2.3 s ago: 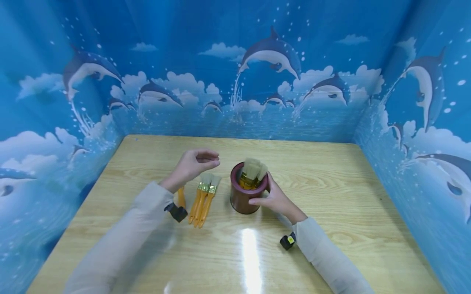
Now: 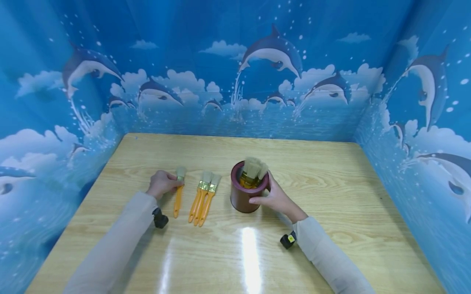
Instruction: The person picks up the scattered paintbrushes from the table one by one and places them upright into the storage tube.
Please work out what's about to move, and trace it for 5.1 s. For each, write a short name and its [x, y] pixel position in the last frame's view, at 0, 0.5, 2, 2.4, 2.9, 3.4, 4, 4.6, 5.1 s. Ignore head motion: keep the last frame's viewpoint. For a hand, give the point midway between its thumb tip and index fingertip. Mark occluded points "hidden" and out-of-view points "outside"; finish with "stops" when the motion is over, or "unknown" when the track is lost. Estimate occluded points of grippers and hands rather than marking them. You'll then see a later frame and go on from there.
orange-handled paintbrush: [180, 191] [176, 191] [208, 150] [229, 153] [247, 165] [256, 178] hidden hidden hidden
left hand: [179, 182] [177, 182] [203, 143] [222, 147] [242, 161] [253, 177] [231, 161] [203, 160] [195, 172]

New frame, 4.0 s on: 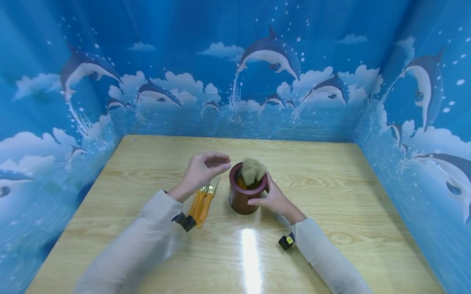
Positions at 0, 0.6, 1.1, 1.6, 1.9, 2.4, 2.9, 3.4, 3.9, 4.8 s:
orange-handled paintbrush: [197, 198] [197, 198] [197, 198] [197, 198] [199, 197] [198, 196] [190, 194] [194, 175] [216, 160] [244, 162]
left hand: [229, 162] [202, 162] [194, 174] [197, 185] [200, 187] [201, 190] [193, 184] [194, 166] [213, 153] [241, 159]

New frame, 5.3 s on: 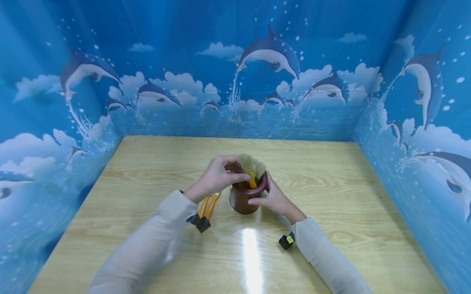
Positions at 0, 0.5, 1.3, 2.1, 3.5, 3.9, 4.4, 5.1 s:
orange-handled paintbrush: [205, 202] [205, 202] [205, 202] [205, 202] [206, 200] [204, 200] [197, 191] [202, 164]
left hand: [247, 175] [249, 183] [229, 169] [205, 178] [209, 192] [206, 192] [198, 180] [204, 153]

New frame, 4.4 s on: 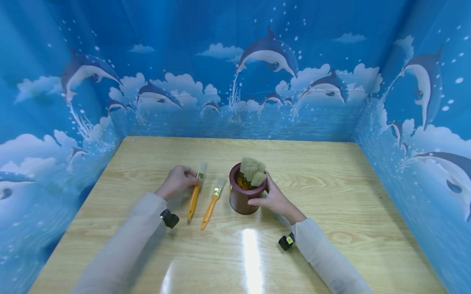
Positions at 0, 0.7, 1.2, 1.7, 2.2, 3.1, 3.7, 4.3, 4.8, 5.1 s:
orange-handled paintbrush: [197, 191] [201, 165] [217, 150] [235, 157] [238, 171] hidden hidden hidden hidden hidden
left hand: [198, 180] [203, 153] [215, 143] [232, 149] [237, 167] [218, 171] [213, 185] [217, 194] [216, 194] [209, 189]

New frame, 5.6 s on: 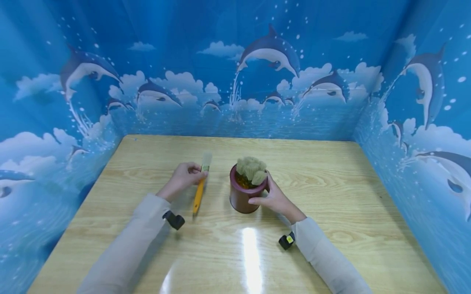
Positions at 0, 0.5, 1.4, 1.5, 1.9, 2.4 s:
orange-handled paintbrush: [202, 183] [205, 168] [231, 158] [232, 158] [238, 166] [246, 182]
left hand: [204, 173] [207, 159] [229, 151] [231, 151] [239, 162] [241, 165]

